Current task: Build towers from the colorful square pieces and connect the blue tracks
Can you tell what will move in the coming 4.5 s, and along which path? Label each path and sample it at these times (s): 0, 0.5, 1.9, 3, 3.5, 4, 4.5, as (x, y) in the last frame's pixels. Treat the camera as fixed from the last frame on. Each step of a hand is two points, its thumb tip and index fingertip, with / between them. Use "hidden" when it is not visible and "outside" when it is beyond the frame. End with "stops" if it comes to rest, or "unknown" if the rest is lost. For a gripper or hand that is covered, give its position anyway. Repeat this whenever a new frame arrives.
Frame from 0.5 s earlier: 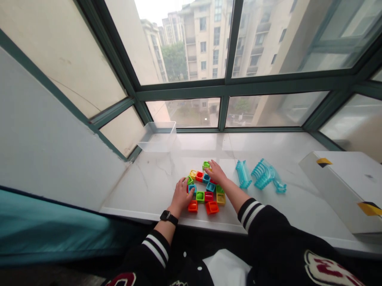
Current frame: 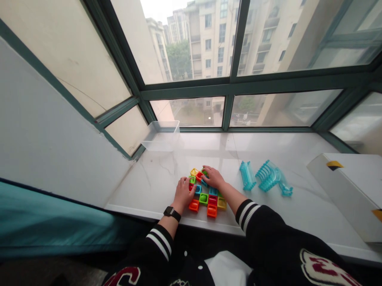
pile of colorful square blocks: (204, 192) (205, 191) (176, 185) (169, 183) stops
straight blue track: (247, 176) (247, 176) (247, 176) (244, 170) (243, 173) (220, 200) (220, 200)
straight blue track: hidden hidden hidden hidden hidden (221, 199) (232, 198)
left hand: (194, 186)/(192, 179) (199, 179)/(198, 172) (190, 191)/(189, 181) (231, 183)/(229, 181) (240, 174)/(243, 177) (220, 206)/(216, 199) (214, 202)/(215, 193)
right hand: (203, 176)/(201, 171) (211, 182)/(209, 174) (196, 186)/(192, 178) (240, 175)/(244, 163) (241, 181)/(243, 170) (223, 206)/(224, 192) (237, 208)/(234, 192)

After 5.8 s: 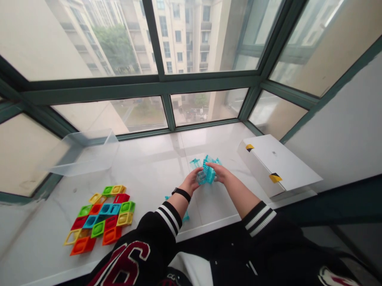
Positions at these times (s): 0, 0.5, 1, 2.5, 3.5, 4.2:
bunch of curved blue tracks: (206, 171) (177, 185) (171, 202) (171, 204) (174, 202) (179, 205)
left hand: (204, 168)/(204, 168) (181, 186)/(181, 183) (168, 202)/(166, 202) (163, 203)/(158, 200) (167, 204)/(163, 205) (172, 207)/(170, 202)

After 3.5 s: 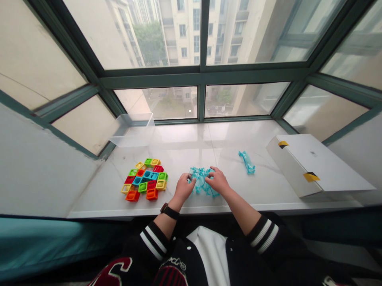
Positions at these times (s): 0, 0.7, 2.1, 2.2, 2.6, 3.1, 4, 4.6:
straight blue track: hidden hidden hidden hidden hidden (189, 171) (180, 167) (179, 175)
curved blue track: (247, 163) (247, 163) (247, 163) (247, 163) (247, 163) (247, 158) (201, 168) (198, 167)
left hand: (195, 180)/(192, 180) (198, 184)/(198, 180) (194, 183)/(194, 173) (193, 182)/(194, 174) (194, 181)/(195, 173) (196, 178)/(190, 175) (189, 171)/(185, 168) (201, 174)/(196, 172)
right hand: (207, 179)/(206, 180) (213, 175)/(212, 174) (227, 169)/(227, 169) (225, 173)/(225, 173) (229, 171)/(229, 168) (246, 164)/(249, 161) (203, 177)/(208, 176) (204, 174)/(202, 176)

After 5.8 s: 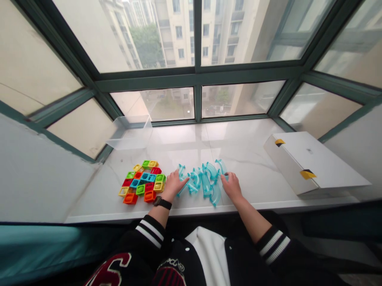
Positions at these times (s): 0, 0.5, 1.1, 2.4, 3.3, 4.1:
bunch of curved blue tracks: (204, 181) (203, 181) (196, 182) (199, 181) (186, 180) (186, 180)
straight blue track: (181, 176) (186, 186) (180, 178) (183, 177) (170, 176) (166, 177)
straight blue track: (206, 185) (198, 183) (190, 185) (193, 185) (181, 188) (178, 188)
left hand: (187, 178)/(179, 170) (188, 177)/(186, 175) (187, 194)/(181, 182) (184, 187)/(184, 179) (170, 188)/(171, 181) (173, 196)/(175, 196)
right hand: (222, 175)/(223, 175) (214, 177)/(216, 174) (200, 174)/(202, 167) (206, 180)/(205, 174) (192, 180)/(192, 174) (225, 187)/(224, 181)

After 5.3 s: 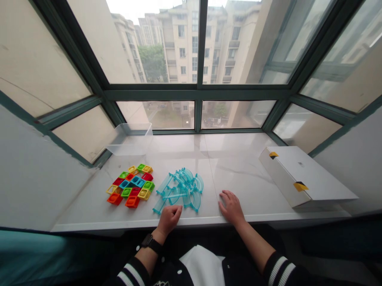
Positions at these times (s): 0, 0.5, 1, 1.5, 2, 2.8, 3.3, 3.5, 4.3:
bunch of curved blue tracks: (183, 188) (183, 188) (183, 188) (196, 190) stops
straight blue track: (175, 196) (175, 196) (178, 196) (184, 198) (189, 200) (179, 206) (172, 206) stops
straight blue track: hidden hidden hidden hidden hidden hidden (186, 195) (186, 195) (205, 197)
left hand: (181, 206)/(176, 219) (169, 192)/(169, 183) (170, 194)/(171, 188) (184, 196)/(184, 191) (181, 202)/(182, 195) (173, 208)/(174, 200) (170, 198)/(171, 203) (169, 196)/(172, 198) (195, 186)/(195, 182)
right hand: (221, 201)/(219, 195) (213, 193)/(211, 186) (183, 187)/(182, 180) (198, 191)/(196, 183) (197, 194)/(195, 185) (196, 198)/(193, 187) (197, 200)/(192, 196) (199, 193)/(195, 187) (218, 207)/(217, 205)

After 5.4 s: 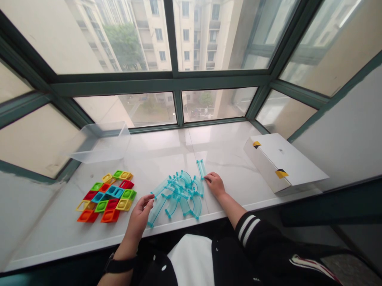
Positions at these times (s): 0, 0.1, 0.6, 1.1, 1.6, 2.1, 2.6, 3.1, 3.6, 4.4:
straight blue track: (157, 211) (157, 211) (157, 211) (157, 211) (160, 207) (158, 207) (151, 209) (151, 205) (146, 212) (143, 213)
left hand: (153, 199)/(153, 196) (154, 199)/(154, 195) (154, 200)/(155, 197) (154, 202)/(154, 199) (157, 208)/(157, 202) (154, 218)/(156, 209) (148, 216)/(148, 211) (144, 213)/(148, 212) (142, 212)/(145, 214) (140, 212)/(144, 213)
right hand: (207, 179)/(203, 178) (207, 179)/(203, 178) (207, 179)/(203, 179) (207, 179)/(203, 179) (205, 188)/(202, 184) (198, 193)/(196, 190) (196, 191)/(193, 187) (194, 194)/(190, 190) (194, 195)/(190, 192) (195, 195)/(190, 194)

